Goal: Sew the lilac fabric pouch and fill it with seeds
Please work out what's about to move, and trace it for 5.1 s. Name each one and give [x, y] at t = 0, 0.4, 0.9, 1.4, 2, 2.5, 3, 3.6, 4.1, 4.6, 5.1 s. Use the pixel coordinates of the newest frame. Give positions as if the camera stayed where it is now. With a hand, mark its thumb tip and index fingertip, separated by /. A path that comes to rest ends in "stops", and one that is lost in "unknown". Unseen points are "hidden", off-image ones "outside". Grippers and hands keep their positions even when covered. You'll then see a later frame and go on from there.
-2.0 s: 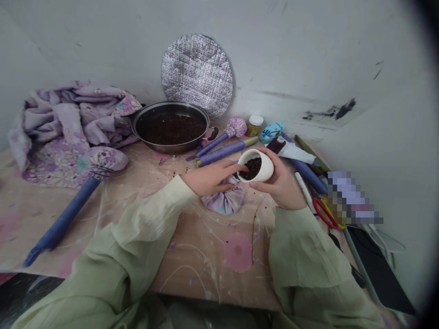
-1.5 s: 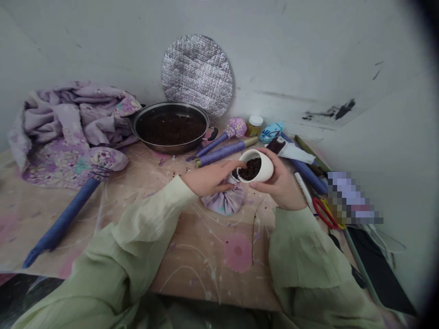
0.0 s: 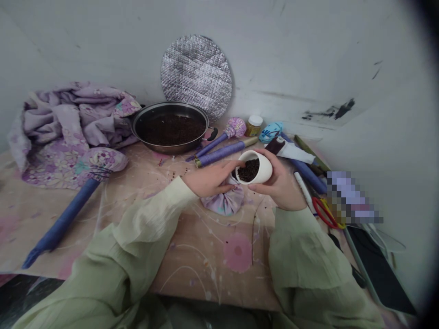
left hand: [237, 188]/[248, 166] [237, 188]/[247, 168] [236, 188]/[248, 170] [236, 188]/[247, 171] [236, 187]/[246, 169] [236, 188]/[246, 169] [236, 188]/[246, 168] [236, 188]/[248, 165] [241, 181]/[244, 165] [241, 175]/[239, 175] [241, 175]/[239, 176]

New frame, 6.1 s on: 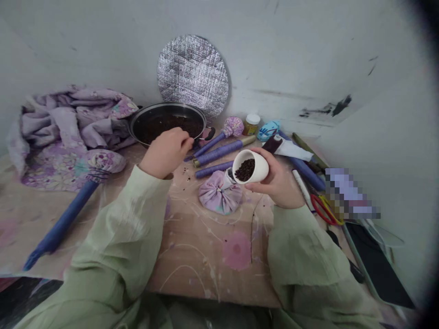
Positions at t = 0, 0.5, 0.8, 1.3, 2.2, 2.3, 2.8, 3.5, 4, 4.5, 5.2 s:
left hand: [193, 142]/[190, 148] [233, 186]/[233, 179] [231, 182]/[231, 181] [232, 184]/[231, 181] [231, 183]/[231, 181] [231, 183]/[231, 182] [231, 183]/[232, 182] [233, 184]/[233, 182] [232, 184]/[232, 182] [236, 175]/[237, 176] [239, 174]/[237, 175]

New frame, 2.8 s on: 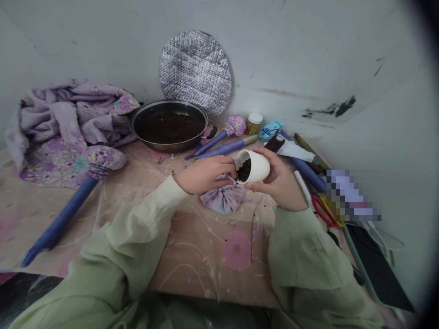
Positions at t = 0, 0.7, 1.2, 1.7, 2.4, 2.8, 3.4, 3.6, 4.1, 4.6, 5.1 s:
left hand: [233, 183]/[234, 182] [236, 184]/[235, 182] [234, 183]/[234, 182] [239, 175]/[240, 176] [242, 174]/[239, 175] [239, 172]/[236, 172] [218, 161]/[224, 163] [235, 186]/[240, 184] [236, 181]/[236, 185] stops

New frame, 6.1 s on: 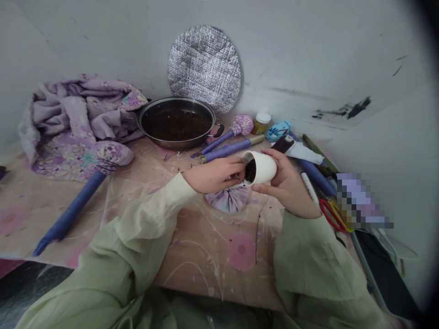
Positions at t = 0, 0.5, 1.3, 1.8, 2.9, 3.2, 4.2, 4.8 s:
left hand: [244, 182]/[241, 183] [243, 182]/[242, 183] [243, 182]/[242, 183] [236, 173]/[234, 168] [227, 178]/[223, 178] [222, 170]/[219, 171] [246, 188]/[243, 176] [247, 185]/[247, 174]

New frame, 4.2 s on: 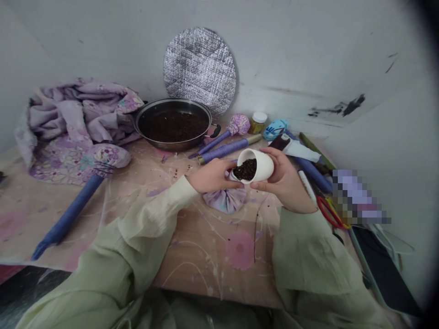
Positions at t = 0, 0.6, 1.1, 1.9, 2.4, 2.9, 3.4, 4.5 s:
small white cup: [256, 165] [257, 165] [264, 159] [290, 175] [292, 179] stops
thin dark thread: [256, 230] [256, 230] [256, 230] [256, 230] [256, 230] [256, 230] [261, 220] hidden
right hand: [251, 186]/[260, 151] [251, 185]/[263, 149] [258, 175]/[269, 144] [277, 178]/[296, 171] [281, 184]/[306, 171] [225, 239]/[224, 243] [239, 233]/[236, 235] [264, 188]/[256, 187]

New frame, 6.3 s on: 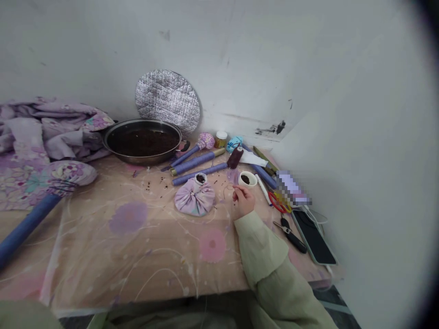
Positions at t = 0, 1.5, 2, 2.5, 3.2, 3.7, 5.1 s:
small white cup: [248, 179] [248, 179] [244, 182] [240, 186] [213, 183] [134, 133] [164, 141]

